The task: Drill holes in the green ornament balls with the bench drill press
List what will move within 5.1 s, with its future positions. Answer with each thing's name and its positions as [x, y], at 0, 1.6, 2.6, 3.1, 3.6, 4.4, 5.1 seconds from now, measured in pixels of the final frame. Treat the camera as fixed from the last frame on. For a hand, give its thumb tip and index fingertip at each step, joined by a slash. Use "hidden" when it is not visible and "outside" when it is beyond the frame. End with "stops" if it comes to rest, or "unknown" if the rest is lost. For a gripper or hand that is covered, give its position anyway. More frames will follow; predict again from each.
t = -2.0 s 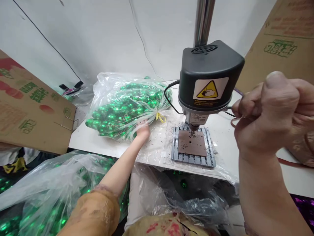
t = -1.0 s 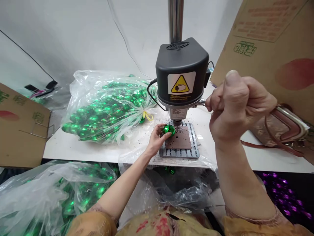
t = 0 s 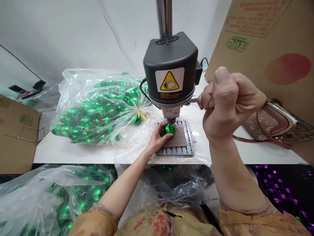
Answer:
green ornament ball: [137, 121] [137, 121] [136, 117] [159, 129] [170, 130] stops
left hand: [173, 133]/[168, 124] [177, 139]/[170, 128] [141, 122]/[143, 116] [161, 128]/[159, 122] [171, 131]/[168, 125] [176, 136]/[171, 126] [176, 139]/[170, 127]
right hand: [220, 72]/[219, 105] [212, 98]/[215, 123] [217, 74]/[216, 109] [221, 74]/[216, 109] [220, 76]/[220, 107] [220, 77]/[220, 108] [211, 109]/[219, 128]

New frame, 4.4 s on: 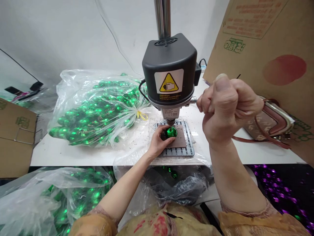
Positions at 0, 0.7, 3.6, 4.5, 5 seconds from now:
clear plastic bag of green balls: [97, 110] [97, 110] [99, 104] [101, 103] [100, 107]
left hand: [176, 137]/[171, 127] [176, 140]/[170, 128] [36, 20]/[46, 34] [124, 115]/[127, 114] [140, 127]/[146, 123]
right hand: [220, 79]/[219, 110] [211, 110]/[218, 129] [208, 84]/[214, 112] [211, 84]/[214, 112] [213, 83]/[218, 113]

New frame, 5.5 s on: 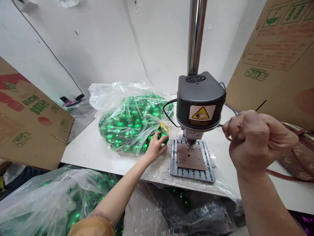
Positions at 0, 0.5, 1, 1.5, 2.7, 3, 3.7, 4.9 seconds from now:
green ornament ball: [163, 138] [176, 147] [178, 147] [187, 148] [192, 152] [192, 152] [189, 164] hidden
green ornament ball: hidden [157, 150] [157, 150] [157, 150] [157, 150] [157, 150] [157, 150] [190, 150]
left hand: [166, 143]/[167, 137] [173, 143]/[171, 139] [179, 145]/[174, 139] [188, 150]/[183, 141] [195, 159]/[189, 146] [194, 160]/[189, 146] [195, 170]/[190, 159] [192, 157]/[188, 145]
right hand: [245, 114]/[248, 141] [248, 112]/[241, 136] [250, 113]/[241, 137] [251, 112]/[245, 137] [241, 133]/[249, 155] [235, 143]/[248, 161] [245, 103]/[242, 132] [248, 110]/[247, 138]

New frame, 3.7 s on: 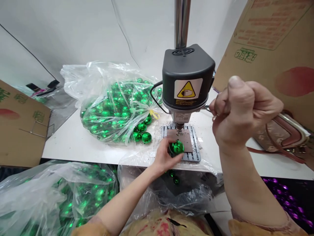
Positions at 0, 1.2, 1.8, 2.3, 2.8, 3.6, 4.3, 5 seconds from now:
drill press feed lever: [208, 108] [209, 106] [208, 108] [207, 111] [208, 113] [209, 101] stops
green ornament ball: [146, 138] [178, 136] [180, 137] [179, 137] [179, 137] [172, 187] hidden hidden
green ornament ball: [141, 128] [141, 128] [141, 128] [141, 128] [141, 128] [141, 128] [169, 137] [175, 137]
left hand: [183, 153]/[178, 143] [180, 141]/[176, 131] [182, 144]/[177, 132] [182, 143]/[177, 132] [182, 144]/[177, 132] [168, 156]/[167, 149] [174, 142]/[171, 129] [177, 141]/[177, 130]
right hand: [233, 77]/[227, 111] [236, 85]/[232, 117] [229, 101]/[231, 128] [220, 122]/[229, 140] [215, 129]/[224, 144] [230, 54]/[226, 85] [233, 53]/[224, 88] [232, 53]/[230, 85]

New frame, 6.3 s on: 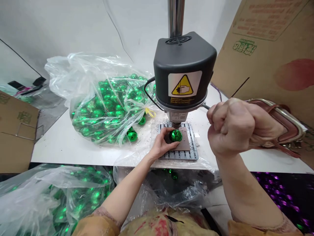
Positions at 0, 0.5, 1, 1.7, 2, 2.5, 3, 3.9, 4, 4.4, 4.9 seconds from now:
green ornament ball: [132, 136] [132, 136] [132, 136] [132, 136] [142, 133] [161, 129] [174, 133] [177, 136] stops
left hand: [179, 143]/[174, 131] [179, 143]/[174, 130] [179, 142]/[172, 132] [168, 176]/[173, 176] [142, 126]/[142, 119] [162, 132]/[159, 123] [175, 137]/[170, 125] [179, 142]/[174, 131] stops
right hand: [228, 102]/[229, 130] [222, 124]/[229, 141] [238, 86]/[234, 123] [241, 80]/[233, 117] [242, 81]/[232, 119] [242, 82]/[235, 119] [240, 83]/[236, 120] unknown

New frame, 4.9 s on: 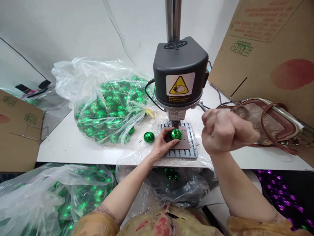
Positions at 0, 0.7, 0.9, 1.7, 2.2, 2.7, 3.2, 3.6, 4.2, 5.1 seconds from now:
drill press feed lever: [203, 108] [202, 106] [201, 106] [203, 104] [204, 104] [202, 106] [203, 104] [201, 103] [201, 103] [204, 102]
green ornament ball: [176, 135] [167, 191] hidden hidden hidden hidden hidden hidden hidden hidden
green ornament ball: [149, 137] [150, 138] [152, 137] [174, 135] [177, 135] [176, 135] [176, 135] [173, 180] hidden hidden
green ornament ball: hidden hidden hidden hidden hidden hidden hidden [128, 130] [128, 126] [174, 134]
left hand: [179, 140]/[174, 130] [157, 144]/[156, 139] [158, 138]/[155, 131] [179, 140]/[173, 127] [181, 141]/[175, 129] [181, 141]/[175, 130] [181, 140]/[174, 129] [181, 190]/[177, 171] [141, 128]/[141, 128] [173, 138]/[173, 129]
right hand: [216, 115]/[224, 135] [229, 79]/[223, 113] [230, 79]/[224, 113] [230, 81]/[227, 112] [226, 95]/[228, 123] [219, 115]/[227, 133] [225, 90]/[227, 121] [228, 71]/[226, 105] [228, 73]/[221, 106] [231, 73]/[228, 109]

